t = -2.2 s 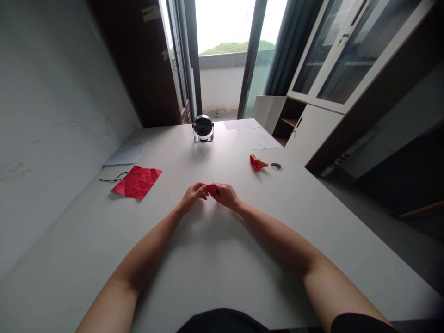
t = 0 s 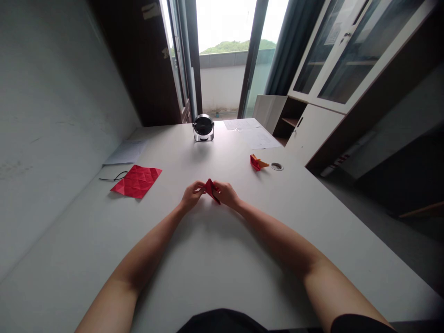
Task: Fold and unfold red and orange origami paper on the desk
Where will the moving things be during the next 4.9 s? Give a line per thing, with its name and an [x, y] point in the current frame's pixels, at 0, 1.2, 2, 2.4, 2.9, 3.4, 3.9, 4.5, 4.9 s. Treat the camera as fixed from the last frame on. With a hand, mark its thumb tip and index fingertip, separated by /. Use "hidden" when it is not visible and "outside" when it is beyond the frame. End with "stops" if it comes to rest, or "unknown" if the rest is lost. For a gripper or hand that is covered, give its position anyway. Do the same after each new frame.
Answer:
left hand: [207, 189]/[207, 188] [207, 190]/[207, 189] [208, 189]/[208, 191] [207, 188]/[207, 191] [206, 185]/[204, 183] [204, 186]/[201, 182] [206, 191]/[208, 184] stops

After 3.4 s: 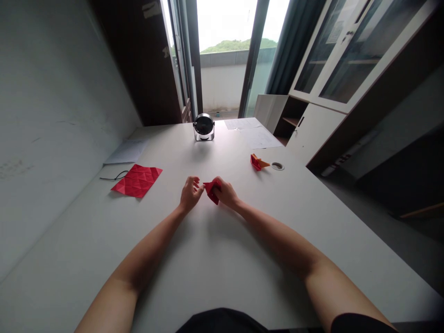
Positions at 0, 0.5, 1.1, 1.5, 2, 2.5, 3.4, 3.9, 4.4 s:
left hand: [204, 186]/[201, 182] [206, 190]/[209, 184] [199, 186]/[204, 183] [203, 186]/[206, 183] [199, 183]/[203, 181] [203, 185]/[203, 181] [203, 186]/[204, 186] [205, 188]/[206, 182] [205, 187]/[207, 189]

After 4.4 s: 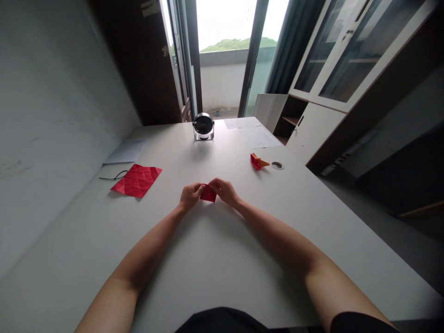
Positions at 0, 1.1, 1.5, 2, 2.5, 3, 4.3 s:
folded red origami paper: [209, 193] [209, 193] [212, 193] [206, 181] [206, 177] [207, 181] [207, 183]

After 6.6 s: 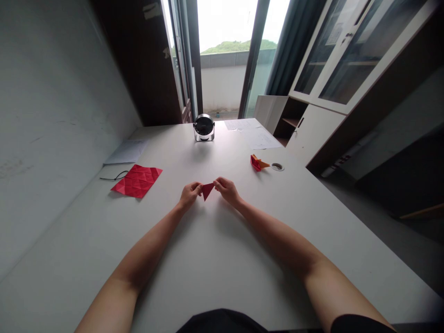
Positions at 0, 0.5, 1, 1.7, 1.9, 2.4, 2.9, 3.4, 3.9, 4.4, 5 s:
right hand: [214, 182]/[215, 187] [211, 186]/[212, 189] [212, 186]/[211, 187] [210, 189]/[210, 184] [210, 190]/[213, 193] [210, 190]/[213, 192] [209, 190]/[209, 191] [211, 188]/[211, 190] [211, 188]/[211, 190] [213, 186]/[213, 188] [213, 189]/[209, 184]

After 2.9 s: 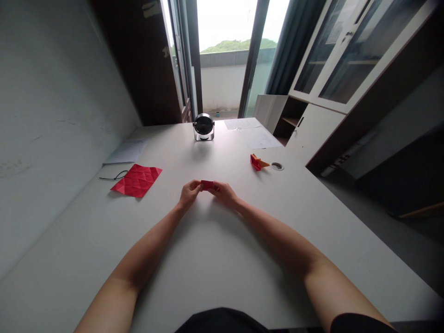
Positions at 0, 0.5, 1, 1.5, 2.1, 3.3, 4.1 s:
left hand: [204, 185]/[204, 186] [206, 189]/[208, 189] [205, 189]/[206, 189] [203, 186]/[203, 187] [200, 184]/[200, 185] [195, 181]/[195, 181] [207, 191]/[206, 193]

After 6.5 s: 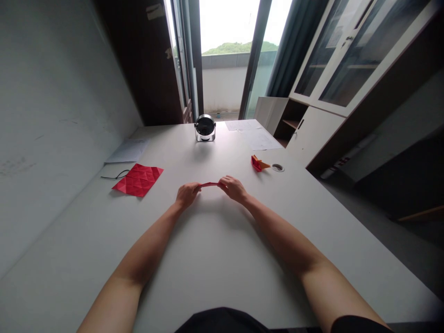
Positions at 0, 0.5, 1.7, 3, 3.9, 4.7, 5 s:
folded red origami paper: [210, 184] [208, 184] [235, 169] [261, 165] stops
creased red paper sheet: [139, 180] [139, 180] [139, 180] [139, 180] [209, 182] [205, 190] [205, 190]
left hand: [201, 186]/[202, 190] [198, 185]/[199, 189] [196, 185]/[198, 185] [174, 177]/[176, 176] [208, 192]/[210, 185] [205, 196]/[204, 183] [202, 196]/[199, 181]
right hand: [219, 185]/[219, 187] [219, 184]/[219, 187] [243, 174]/[244, 176] [247, 171]/[249, 176] [230, 178]/[229, 179] [211, 194]/[209, 187] [212, 196]/[209, 183]

